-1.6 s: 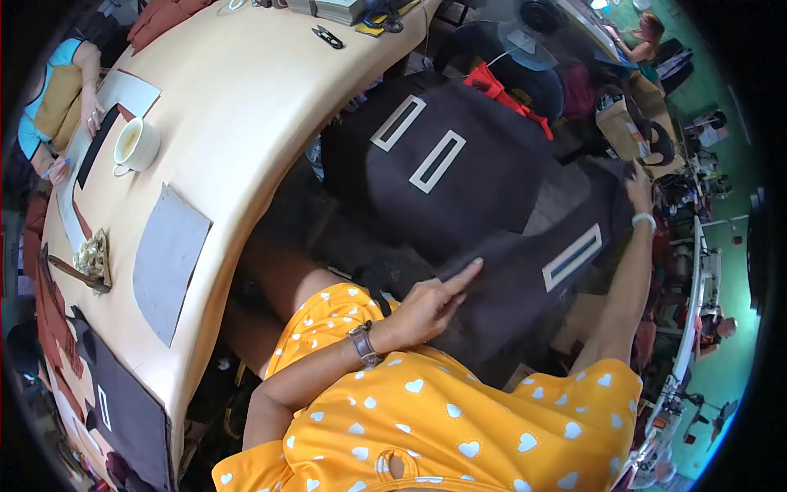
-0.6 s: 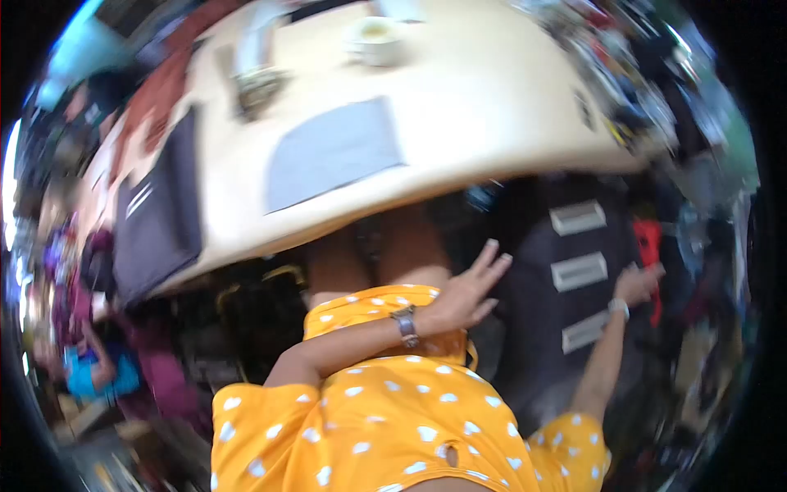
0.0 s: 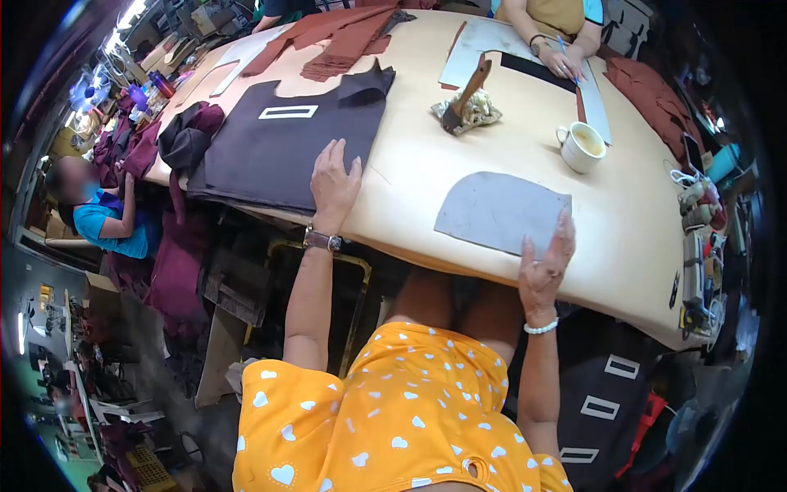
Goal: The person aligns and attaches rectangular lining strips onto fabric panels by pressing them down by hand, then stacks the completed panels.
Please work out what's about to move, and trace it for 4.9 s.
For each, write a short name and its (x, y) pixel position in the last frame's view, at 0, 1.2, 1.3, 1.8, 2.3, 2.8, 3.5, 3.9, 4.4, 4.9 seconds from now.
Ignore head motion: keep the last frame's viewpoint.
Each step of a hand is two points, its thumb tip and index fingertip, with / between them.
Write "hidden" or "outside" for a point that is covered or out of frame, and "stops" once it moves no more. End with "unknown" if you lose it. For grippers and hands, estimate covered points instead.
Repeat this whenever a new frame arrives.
dark fabric panel with white rectangular strip: (280, 145) (308, 150) (345, 167) (457, 223) (495, 235) stops
left hand: (356, 159)/(342, 140) (397, 159)/(396, 166) (442, 207)/(438, 207) (554, 312)/(557, 297) (462, 230)/(462, 202) stops
right hand: (529, 240)/(563, 212) (516, 236)/(542, 211) (485, 224)/(520, 193) (582, 231)/(606, 209) (606, 225)/(627, 206) (577, 150)/(599, 148) (593, 171)/(582, 164) (558, 259)/(543, 228) (543, 254)/(550, 226) (557, 251)/(553, 213)

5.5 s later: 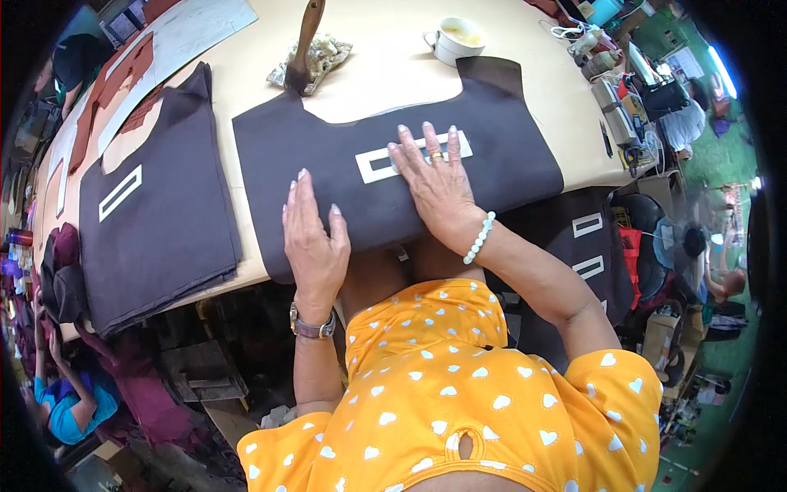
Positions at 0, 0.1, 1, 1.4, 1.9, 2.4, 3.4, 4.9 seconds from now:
dark fabric panel with white rectangular strip: (400, 184) (392, 186) (411, 181) (427, 179) (456, 197) (554, 259) (575, 270) (598, 323)
left hand: (331, 210)/(304, 173) (319, 216)/(291, 179) (274, 190)/(247, 193) (270, 177)/(226, 149) (256, 178)/(246, 141) (481, 254)/(492, 197) (534, 241)/(541, 209) (201, 194)/(192, 182)
right hand: (414, 181)/(395, 144) (400, 186)/(380, 146) (527, 120)/(545, 94) (514, 103)/(543, 85) (525, 116)/(545, 97) (613, 274)/(628, 254) (642, 227)/(650, 214) (506, 158)/(527, 126)

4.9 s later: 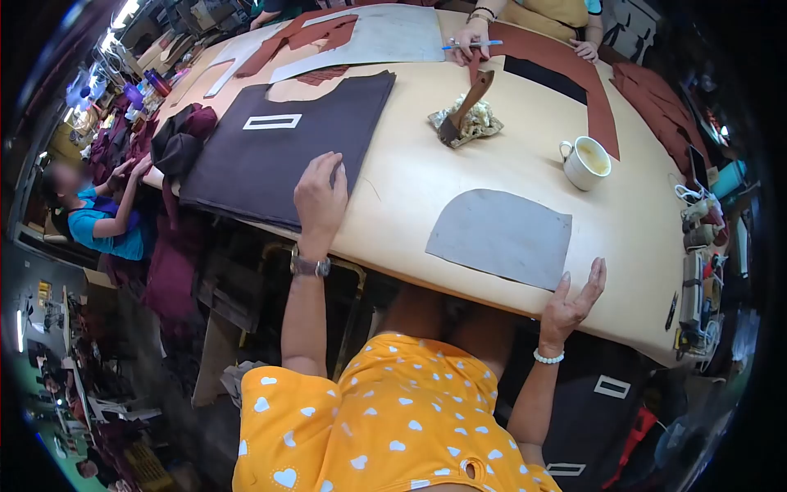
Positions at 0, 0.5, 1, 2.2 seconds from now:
dark fabric panel with white rectangular strip: (273, 154) (273, 154) (272, 154) (386, 213)
left hand: (340, 167)/(338, 155) (352, 166)/(346, 163) (340, 154)/(336, 153) (498, 313)/(503, 298)
right hand: (571, 279)/(599, 260) (567, 275)/(592, 254) (567, 277)/(591, 256) (511, 225)/(533, 193)

